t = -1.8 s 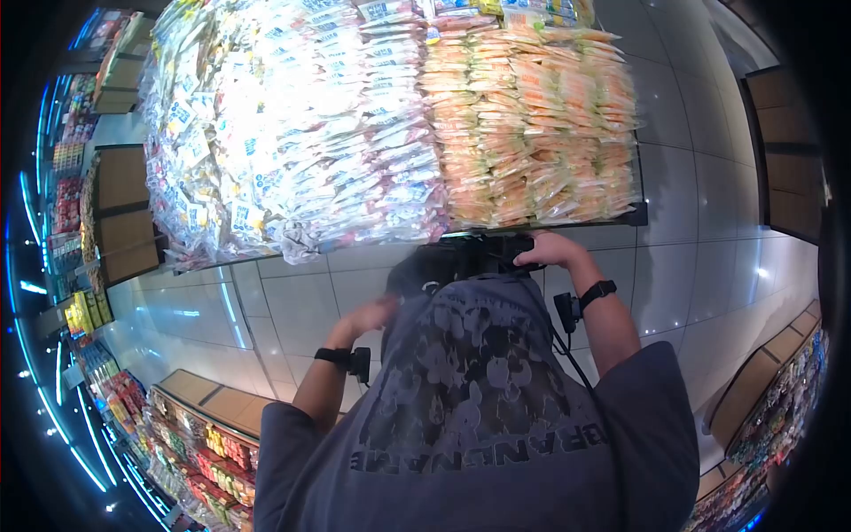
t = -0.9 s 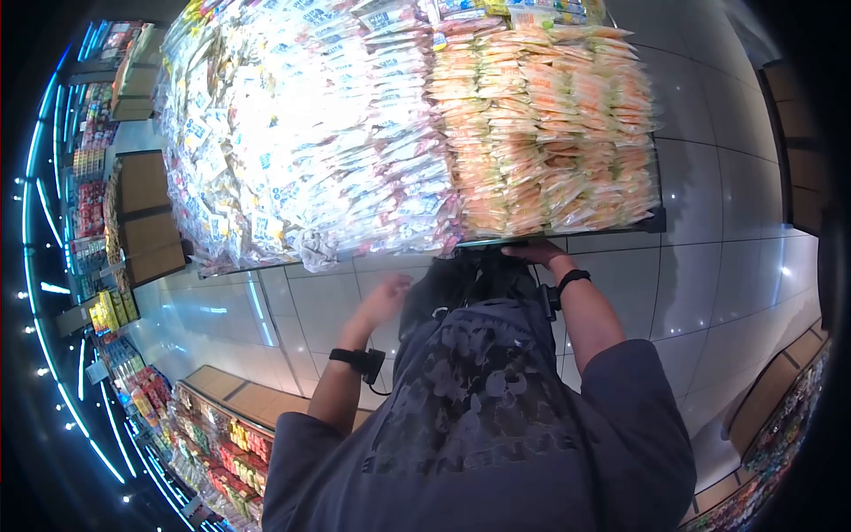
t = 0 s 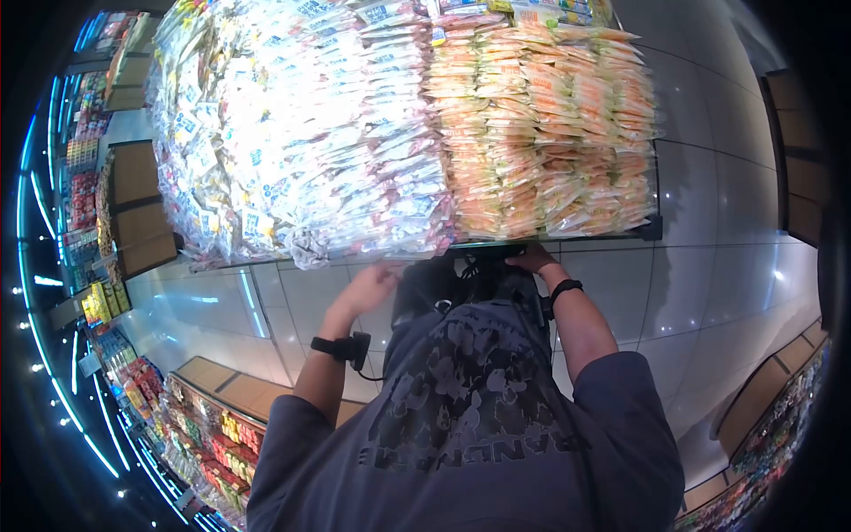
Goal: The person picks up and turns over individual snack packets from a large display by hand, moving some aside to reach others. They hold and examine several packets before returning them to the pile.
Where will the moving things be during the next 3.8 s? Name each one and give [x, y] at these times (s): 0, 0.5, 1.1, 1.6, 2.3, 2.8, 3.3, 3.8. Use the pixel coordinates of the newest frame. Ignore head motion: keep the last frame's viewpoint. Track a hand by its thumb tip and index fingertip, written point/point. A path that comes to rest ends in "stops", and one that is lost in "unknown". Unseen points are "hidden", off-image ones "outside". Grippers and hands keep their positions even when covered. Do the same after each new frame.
white and blue snack packet: hidden hidden hidden hidden hidden hidden [248, 193] [295, 274]
left hand: [396, 278]/[402, 266] [336, 282]/[358, 277] [305, 261]/[317, 255] [304, 259]/[316, 250] [291, 230]/[288, 222] [270, 204]/[240, 184] [238, 204]/[219, 190] [264, 242]/[283, 216]
right hand: [504, 263]/[513, 239] [500, 260]/[514, 248] [479, 273]/[490, 262] [470, 269]/[474, 262] [465, 266]/[473, 260] [475, 274]/[481, 272] [497, 265]/[505, 257] [276, 282]/[249, 263]

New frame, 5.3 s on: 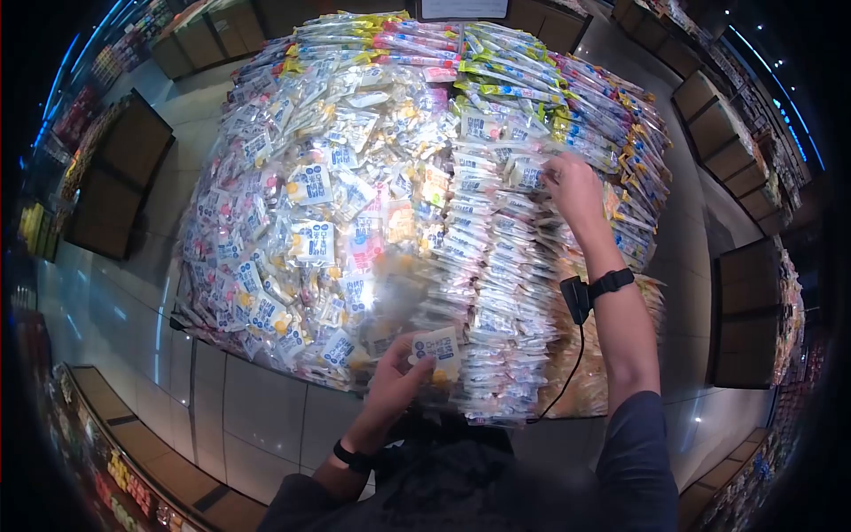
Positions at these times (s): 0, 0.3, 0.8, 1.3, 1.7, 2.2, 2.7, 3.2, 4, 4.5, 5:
white, blue and yellow snack packet: [436, 352] [436, 347] [437, 343] [436, 344] [441, 342] [479, 349] [524, 363] [535, 369] [431, 322] [404, 292] [383, 269]
left hand: [431, 358]/[429, 337] [431, 352]/[427, 332] [432, 350]/[429, 330] [432, 351]/[426, 327] [432, 346]/[430, 326] [450, 342]/[461, 332] [426, 343]/[415, 315] [380, 283]/[368, 267] [334, 311]/[323, 290] [319, 372]/[313, 351] [333, 359]/[322, 336]
right hand: [545, 177]/[551, 174] [537, 194]/[541, 192] [533, 146]/[536, 141] [552, 151]/[548, 146] [550, 144]/[548, 140] [503, 345]/[495, 323] [548, 367]/[542, 350] [557, 367]/[556, 351] [447, 315]/[451, 291] [415, 281]/[414, 251] [400, 263]/[408, 239]

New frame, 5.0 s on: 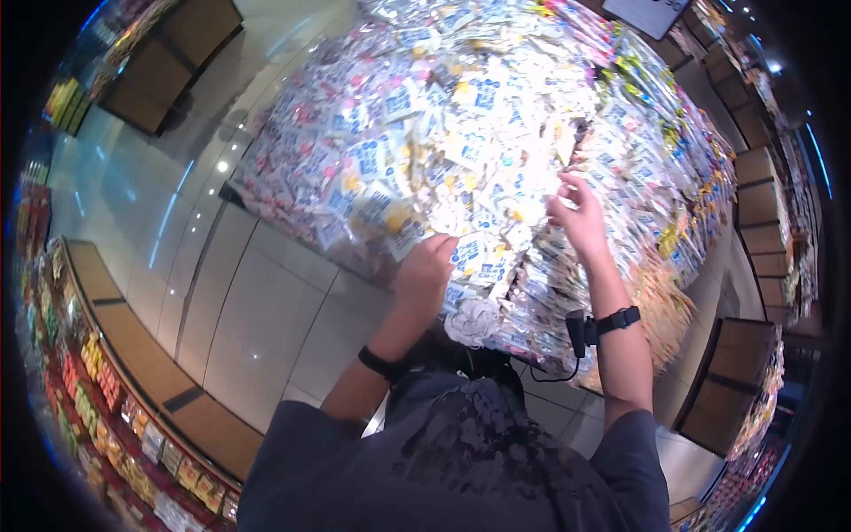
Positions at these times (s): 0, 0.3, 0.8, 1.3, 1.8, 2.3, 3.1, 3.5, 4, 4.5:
orange and green snack packet: [564, 145] [564, 145] [555, 143] [592, 142] [623, 234] [500, 257] [490, 249] [557, 307] [626, 407] [632, 382]
orange and green snack packet: hidden hidden hidden hidden hidden hidden [590, 139] [598, 302] [663, 410] [704, 323]
left hand: [455, 268]/[458, 241] [431, 261]/[419, 229] [438, 248]/[403, 196] [418, 226]/[382, 181] [422, 207]/[390, 168] [511, 250]/[506, 224] [495, 235]/[491, 213] [571, 299]/[574, 292] [640, 416]/[650, 409] [644, 391]/[653, 381]
right hand: [551, 197]/[558, 179] [543, 197]/[550, 179] [551, 167]/[548, 142] [607, 146]/[607, 149] [650, 239]/[644, 230] [581, 209]/[573, 205] [599, 163]/[595, 143] [607, 363]/[608, 346] [668, 428]/[678, 412] [705, 337]/[708, 331]

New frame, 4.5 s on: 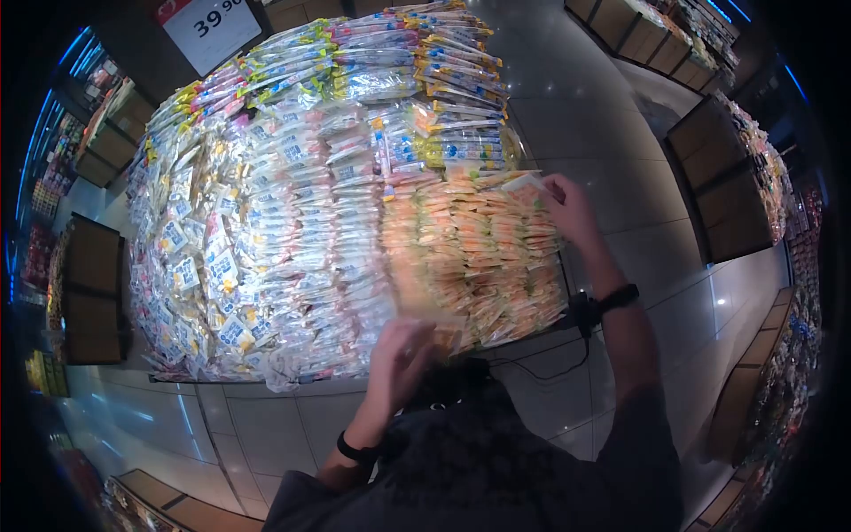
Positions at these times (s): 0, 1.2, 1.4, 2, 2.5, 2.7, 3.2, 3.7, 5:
orange and green snack packet: [443, 334] [496, 274] [516, 237] [533, 164] [506, 164] [505, 163] [487, 176] hidden hidden
orange and green snack packet: hidden hidden hidden hidden hidden hidden hidden [512, 141] [528, 137]
left hand: [430, 345]/[432, 326] [479, 280]/[482, 267] [503, 242]/[501, 227] [532, 176]/[507, 152] [500, 192]/[492, 175] [503, 196]/[494, 183] [503, 185]/[478, 162] [507, 190]/[497, 164] [515, 131]/[512, 143]
right hand: [539, 195]/[540, 185] [529, 164]/[523, 156] [524, 179]/[519, 180] [547, 169]/[533, 151] [515, 160]/[511, 153] [513, 145]/[510, 139] [489, 170]/[492, 169] [522, 144]/[515, 139] [546, 140]/[538, 127]

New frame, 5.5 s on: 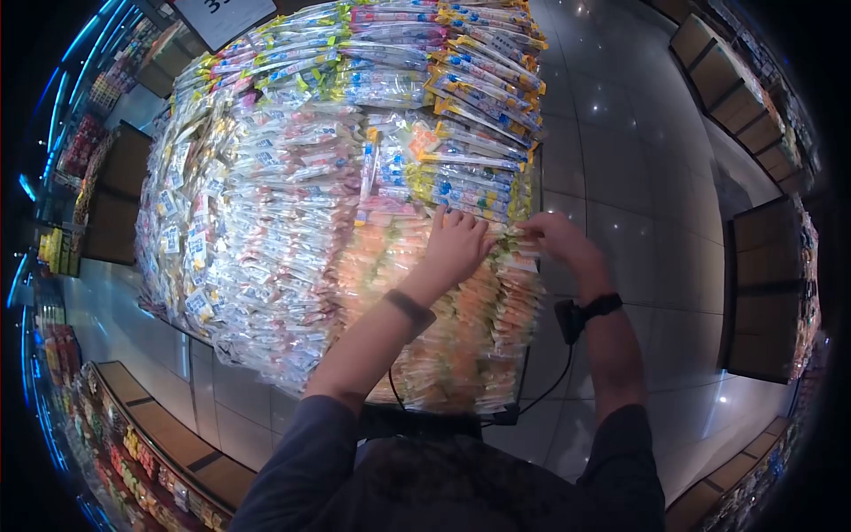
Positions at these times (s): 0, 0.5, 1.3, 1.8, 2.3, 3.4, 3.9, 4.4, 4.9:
white, blue and yellow snack packet: hidden hidden hidden hidden hidden [186, 383] [163, 366] [161, 355] [169, 356]
white, blue and yellow snack packet: hidden hidden hidden hidden hidden [183, 342] [183, 342] [177, 330] [161, 362]
left hand: [490, 243]/[480, 226] [432, 293]/[416, 257] [307, 383]/[289, 357] [212, 413]/[212, 400] [206, 358]/[199, 344] [182, 390]/[182, 375] [164, 371]/[163, 359] [158, 360]/[160, 350] [171, 361]/[174, 343]
right hand: [534, 239]/[519, 226] [541, 251]/[534, 227] [336, 432]/[325, 400] [266, 423]/[262, 394] [238, 421]/[230, 396] [187, 388]/[190, 382] [207, 333]/[206, 325] [192, 322]/[195, 321] [173, 357]/[178, 351]

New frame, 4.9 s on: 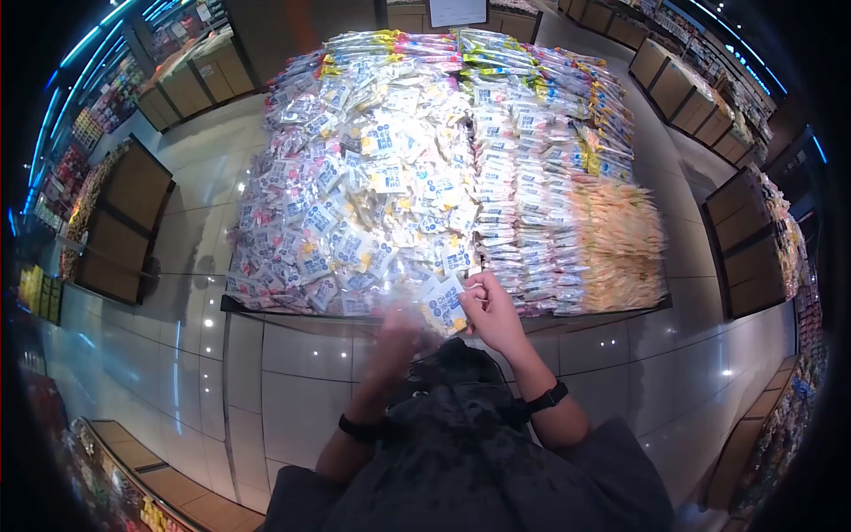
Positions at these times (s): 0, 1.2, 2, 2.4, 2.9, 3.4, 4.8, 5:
white, blue and yellow snack packet: [406, 319] [557, 289] [595, 269] [588, 269] [575, 275] stops
white, blue and yellow snack packet: [445, 305] [581, 279] [601, 164] [595, 154] [592, 144] [606, 146] [564, 156] [565, 159]
left hand: [422, 320]/[416, 298] [562, 304]/[545, 276] [600, 279]/[585, 265] [593, 276]/[576, 267] [583, 286]/[566, 275] [581, 289]/[566, 277] [581, 285]/[566, 277] [576, 286]/[560, 275]
right hand: [459, 296]/[465, 287] [582, 303]/[580, 266] [602, 169]/[597, 162] [599, 159]/[594, 153] [593, 153]/[591, 149] [604, 153]/[601, 150] [556, 154]/[560, 158] [559, 158]/[564, 161]

